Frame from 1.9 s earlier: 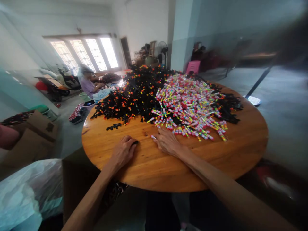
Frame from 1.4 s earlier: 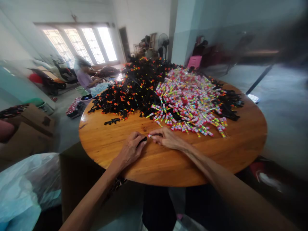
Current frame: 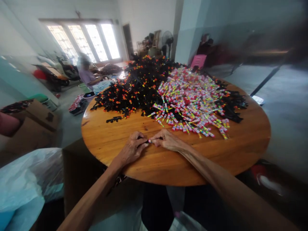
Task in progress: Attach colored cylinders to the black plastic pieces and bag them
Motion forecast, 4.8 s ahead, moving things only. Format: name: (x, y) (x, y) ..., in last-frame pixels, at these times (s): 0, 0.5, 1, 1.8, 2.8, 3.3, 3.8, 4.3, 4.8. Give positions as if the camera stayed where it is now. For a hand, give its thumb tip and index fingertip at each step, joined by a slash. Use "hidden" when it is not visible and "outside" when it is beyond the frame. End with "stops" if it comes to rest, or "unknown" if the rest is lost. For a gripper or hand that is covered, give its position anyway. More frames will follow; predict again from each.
black plastic piece with orange tip: (114, 119) (114, 119) (114, 119) (130, 131) (146, 137) (145, 137) (146, 138) (146, 138) hidden
pink and yellow cylinder: hidden hidden hidden (156, 128) (152, 133) (150, 135) (151, 135) (150, 138) hidden
left hand: (147, 144)/(150, 143) (145, 144)/(148, 143) (87, 144)/(87, 142) (122, 126)/(123, 124) (147, 139)/(148, 137) (147, 139)/(148, 137) (147, 139)/(149, 138) (148, 140)/(150, 140) (87, 181)/(91, 174)
right hand: (154, 144)/(159, 148) (151, 142)/(152, 149) (163, 128)/(161, 127) (158, 132)/(158, 133) (153, 133)/(152, 137) (154, 133)/(158, 140) (153, 135)/(159, 141) (152, 139)/(160, 145) (160, 122)/(158, 122)

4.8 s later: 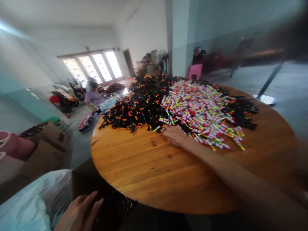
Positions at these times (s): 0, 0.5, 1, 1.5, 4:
black plastic piece with orange tip: hidden (131, 128) (138, 153) (149, 152) hidden
pink and yellow cylinder: hidden hidden (172, 147) (164, 149) hidden
left hand: (99, 208)/(102, 199) (135, 129)/(130, 132) (135, 157)/(137, 152) (150, 153)/(151, 152) unknown
right hand: (168, 135)/(165, 135) (166, 146)/(168, 148) (173, 151)/(172, 148) (165, 150)/(164, 152) (165, 124)/(163, 121)

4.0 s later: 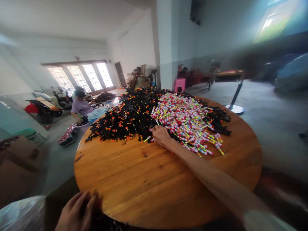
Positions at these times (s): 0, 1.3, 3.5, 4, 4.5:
black plastic piece with orange tip: hidden (140, 144) (151, 163) hidden hidden
pink and yellow cylinder: hidden (156, 152) (156, 163) hidden hidden
right hand: (155, 135)/(154, 132) (157, 153)/(155, 156) (159, 164)/(157, 169) (169, 151)/(171, 156) (187, 172)/(179, 165)

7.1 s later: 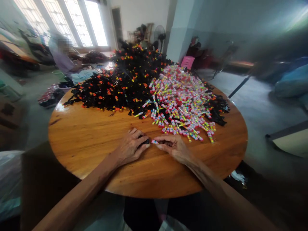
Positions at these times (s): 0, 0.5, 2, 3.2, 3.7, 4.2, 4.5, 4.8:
black plastic piece with orange tip: hidden hidden hidden (131, 126) (117, 136) (122, 132) (128, 134) (133, 137)
pink and yellow cylinder: hidden hidden (137, 133) hidden hidden (143, 138) (141, 134) (143, 134)
right hand: (157, 146)/(153, 141) (156, 142)/(151, 140) (144, 120)/(145, 118) (139, 145)/(136, 138) (142, 138)/(137, 131) (147, 139)/(147, 141) (143, 137)/(142, 138) (143, 135)/(141, 138)

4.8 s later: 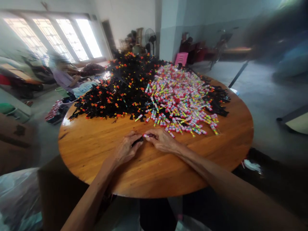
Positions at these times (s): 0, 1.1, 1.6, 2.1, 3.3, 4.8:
right hand: (147, 137)/(145, 140) (149, 142)/(145, 144) (155, 142)/(154, 137) (169, 141)/(160, 134) (166, 145)/(160, 137) (135, 148)/(132, 144)

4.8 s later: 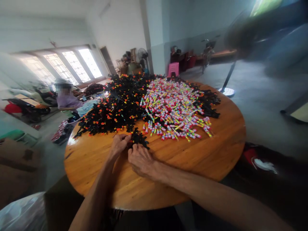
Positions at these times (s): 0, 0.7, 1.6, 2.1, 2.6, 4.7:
black plastic piece with orange tip: (135, 141) (147, 148) (151, 149) (153, 150) (151, 152) hidden
black plastic piece with orange tip: (140, 137) (130, 138) stops
left hand: (132, 135)/(130, 142) (146, 148)/(149, 147) (152, 151)/(154, 151) (153, 152)/(155, 152) (152, 152)/(156, 153) (134, 149)/(132, 154)
right hand: (135, 159)/(132, 155) (159, 147)/(158, 148) (159, 147)/(156, 148) (160, 149)/(159, 152) unknown

